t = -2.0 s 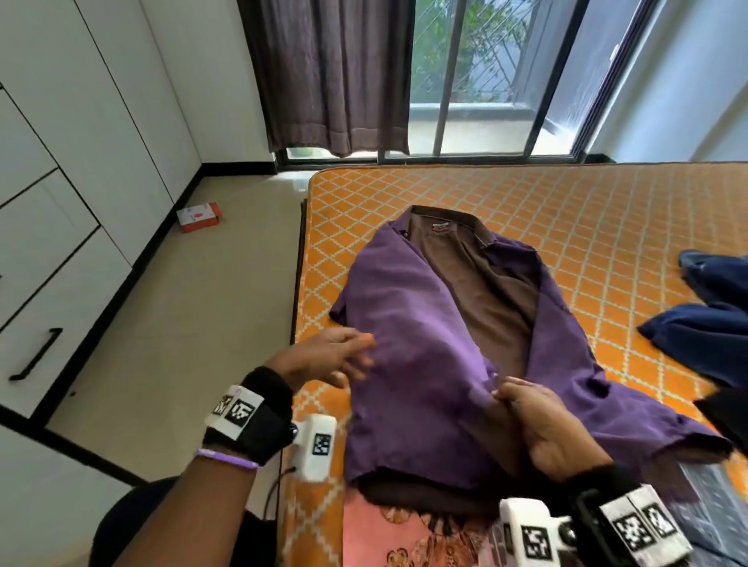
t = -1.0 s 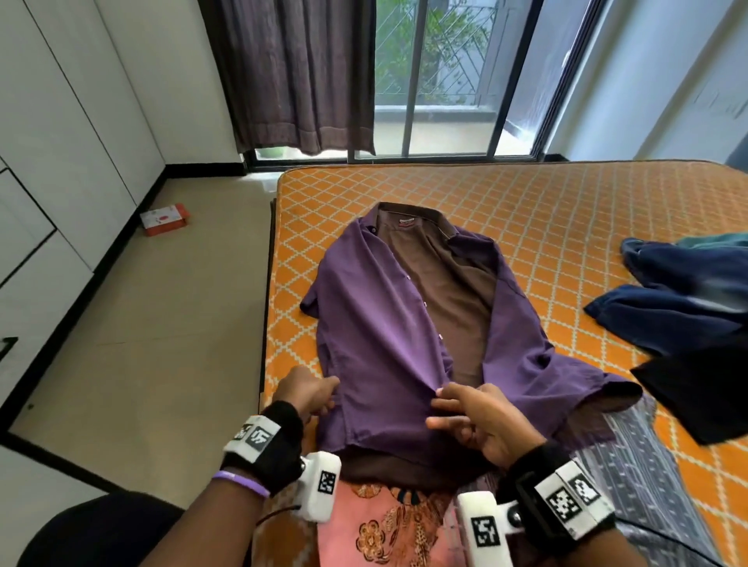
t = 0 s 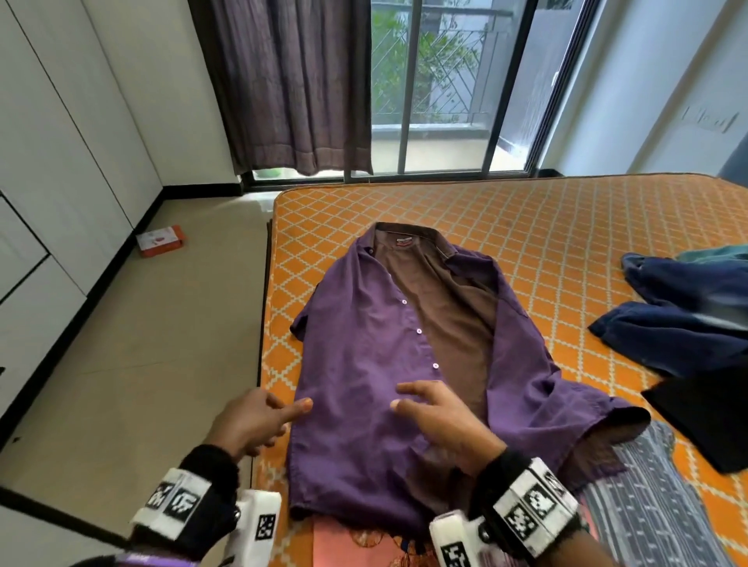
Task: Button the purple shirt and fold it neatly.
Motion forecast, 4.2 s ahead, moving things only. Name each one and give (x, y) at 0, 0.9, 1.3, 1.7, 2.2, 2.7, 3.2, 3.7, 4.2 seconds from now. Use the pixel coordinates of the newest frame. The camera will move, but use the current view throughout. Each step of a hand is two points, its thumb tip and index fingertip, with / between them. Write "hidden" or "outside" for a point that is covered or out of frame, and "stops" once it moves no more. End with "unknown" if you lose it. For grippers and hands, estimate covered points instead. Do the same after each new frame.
purple button-up shirt: (415, 362) (415, 326) (420, 312) (403, 302) (398, 300) (399, 309) (400, 303) (414, 328) (427, 346)
left hand: (314, 402)/(287, 416) (317, 293)/(305, 292) (327, 269)/(324, 275) (296, 249)/(292, 250) (273, 259)/(267, 256) (370, 320)/(356, 312) (361, 329)/(356, 316) (333, 398)/(280, 385) (298, 464)/(306, 461)
right hand: (394, 404)/(396, 397) (476, 268)/(482, 266) (499, 223)/(514, 214) (377, 259)/(375, 239) (415, 289)/(412, 287) (367, 249)/(373, 252) (406, 307)/(415, 307) (431, 392)/(450, 392) (469, 411)/(477, 400)

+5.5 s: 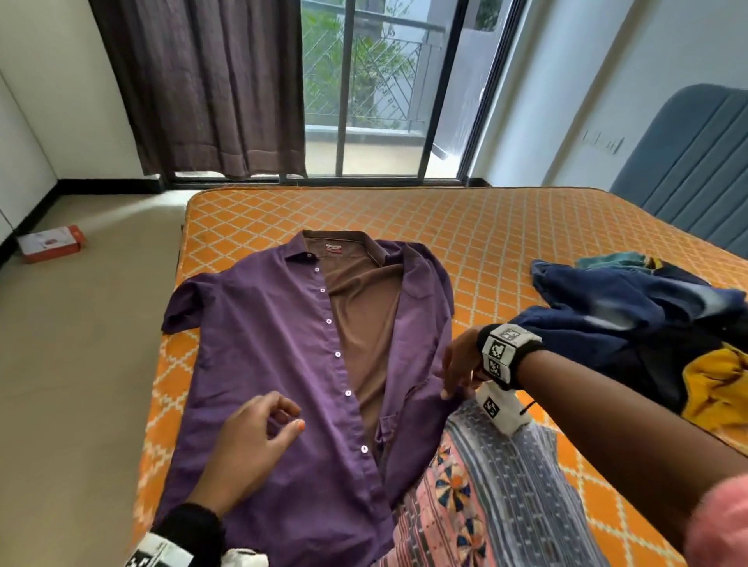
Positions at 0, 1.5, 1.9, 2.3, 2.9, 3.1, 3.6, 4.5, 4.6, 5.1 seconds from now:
purple button-up shirt: (327, 368) (363, 352) (374, 348) (379, 352) (362, 357) (365, 358) (356, 366) (355, 369) (358, 366) (359, 360)
left hand: (301, 429)/(296, 423) (450, 399)/(442, 414) (463, 351)/(476, 361) (407, 357)/(418, 359) (392, 455)/(391, 477) (392, 470)/(390, 494) (372, 348)/(373, 351) (368, 378)/(370, 360) (373, 364)/(367, 358) (404, 314)/(399, 317)
right hand: (443, 392)/(458, 389) (553, 445)/(553, 445) (557, 454)/(563, 459) (562, 460)/(571, 469) (516, 417)/(537, 431) (552, 429)/(574, 447) (514, 369)/(516, 373) (461, 348)/(468, 345) stops

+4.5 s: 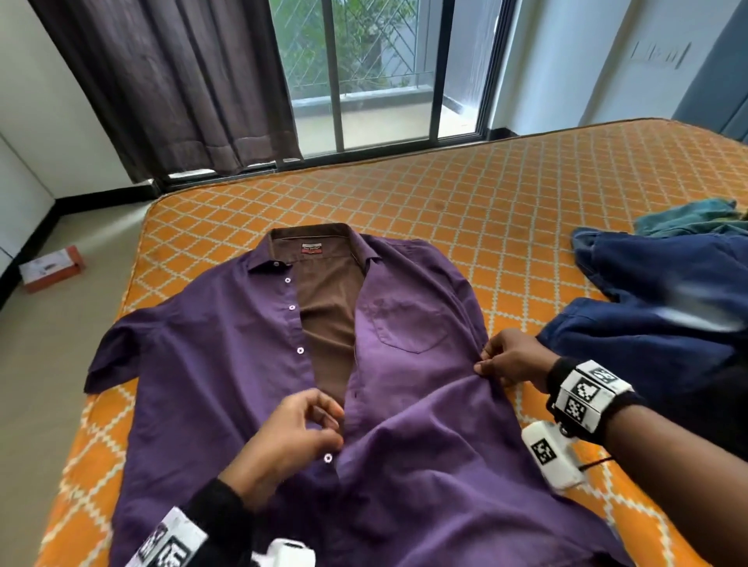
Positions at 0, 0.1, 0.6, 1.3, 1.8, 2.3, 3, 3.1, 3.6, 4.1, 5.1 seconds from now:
purple button-up shirt: (339, 409) (337, 411) (339, 402) (327, 394) (329, 386) (326, 387) (326, 377) (333, 374) (336, 358) (333, 370) (318, 456)
left hand: (339, 443)/(339, 419) (346, 421)/(338, 413) (390, 340)/(383, 345) (381, 326)/(380, 349) (348, 332)/(342, 340) (372, 294)/(373, 313) (336, 269)/(328, 272) (340, 261)/(332, 267) (329, 250)/(328, 247) (247, 369)/(243, 362) outside
right hand: (478, 372)/(486, 370) (478, 373)/(486, 370) (476, 377)/(486, 369) (476, 378)/(486, 369) (476, 383)/(483, 370) (473, 329)/(477, 336) (494, 336)/(489, 349) (496, 331)/(491, 351) (547, 287)/(547, 284) (471, 373)/(489, 368) (603, 488)/(606, 488)

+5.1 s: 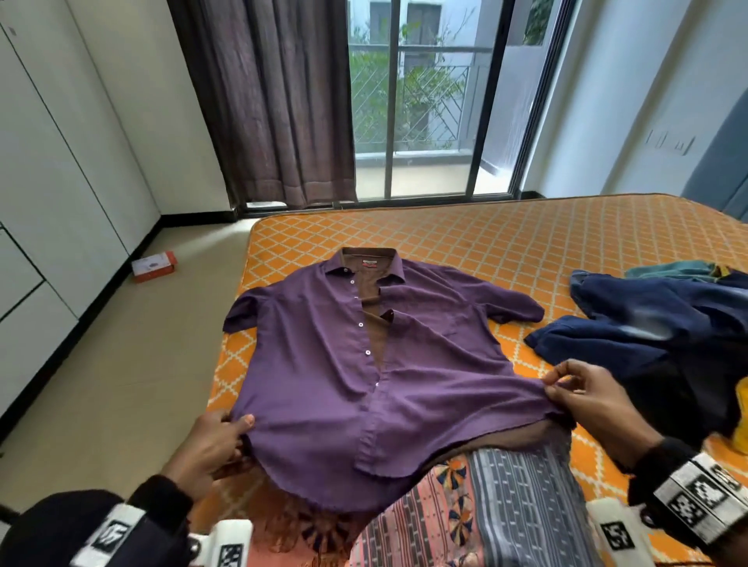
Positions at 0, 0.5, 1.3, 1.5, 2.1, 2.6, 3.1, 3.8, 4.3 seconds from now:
purple button-up shirt: (380, 362) (382, 417) (381, 412) (378, 412) (382, 406) (376, 385) (358, 376) stops
left hand: (251, 423)/(254, 431) outside/(137, 559) (353, 405)/(347, 400) (358, 413)/(350, 402) (286, 342)/(282, 332) (271, 328)/(263, 318) (213, 312)/(199, 309) (229, 320)/(227, 324) (194, 311)/(191, 301)
right hand: (545, 393)/(544, 388) (619, 475)/(614, 463) (377, 384)/(405, 374) (385, 375)/(396, 370) (457, 321)/(467, 318) (487, 305)/(482, 312) (382, 346)/(388, 334) (341, 358)/(340, 338) (346, 361)/(345, 342)

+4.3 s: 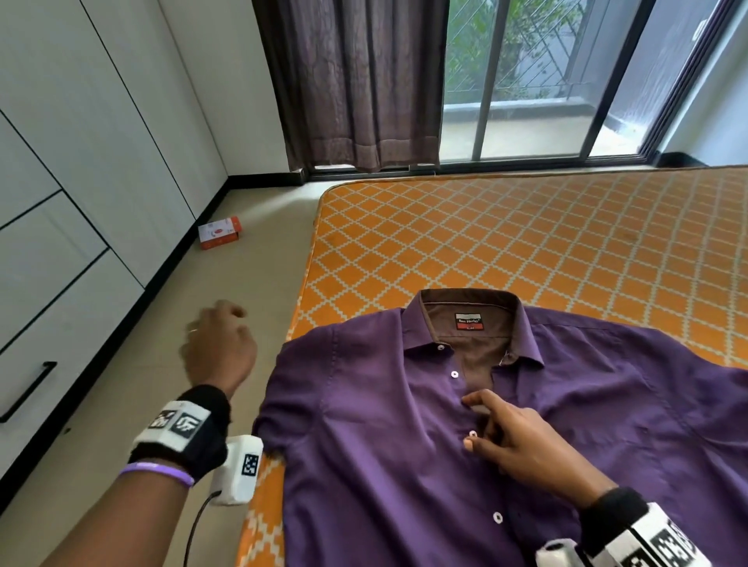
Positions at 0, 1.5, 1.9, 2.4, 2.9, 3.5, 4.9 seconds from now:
purple button-up shirt: (485, 468) (476, 463) (478, 469) (517, 538) outside outside outside
left hand: (241, 331)/(238, 313) (294, 311)/(301, 304) (387, 376)/(377, 372) (331, 523)/(265, 524) outside (418, 512)/(417, 509) (461, 420)/(454, 420)
right hand: (463, 441)/(460, 404) (471, 418)/(472, 422) (548, 384)/(547, 383) outside outside (710, 392)/(696, 419) (479, 439)/(479, 450)

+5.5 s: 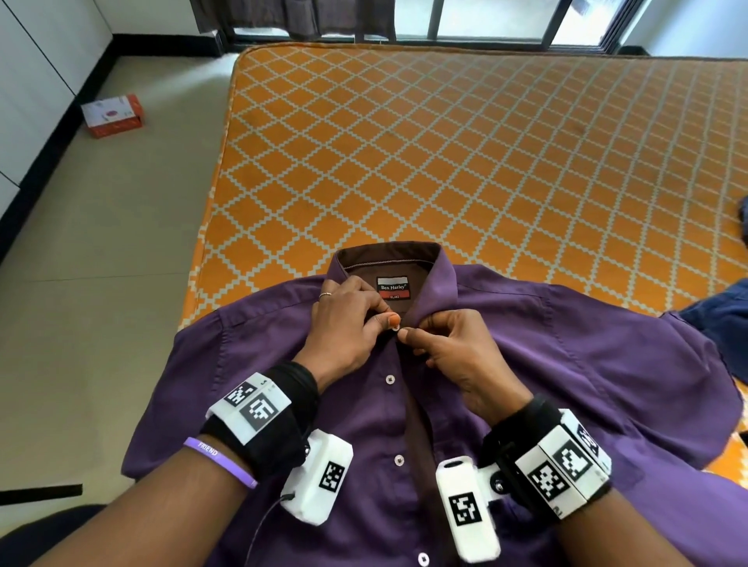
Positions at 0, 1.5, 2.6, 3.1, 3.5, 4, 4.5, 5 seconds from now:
left hand: (398, 311)/(390, 312) (391, 315)/(380, 307) (356, 314)/(342, 311) (400, 363)/(382, 366) (401, 372)/(397, 385) (400, 367)/(401, 380) (396, 365)/(401, 375) (406, 365)/(401, 367)
right hand: (401, 330)/(404, 340) (398, 322)/(398, 331) (388, 383)/(420, 361) (426, 351)/(435, 367) (437, 377)/(428, 366) (423, 383)/(423, 365) (411, 374)/(419, 353) (406, 382)/(418, 355)

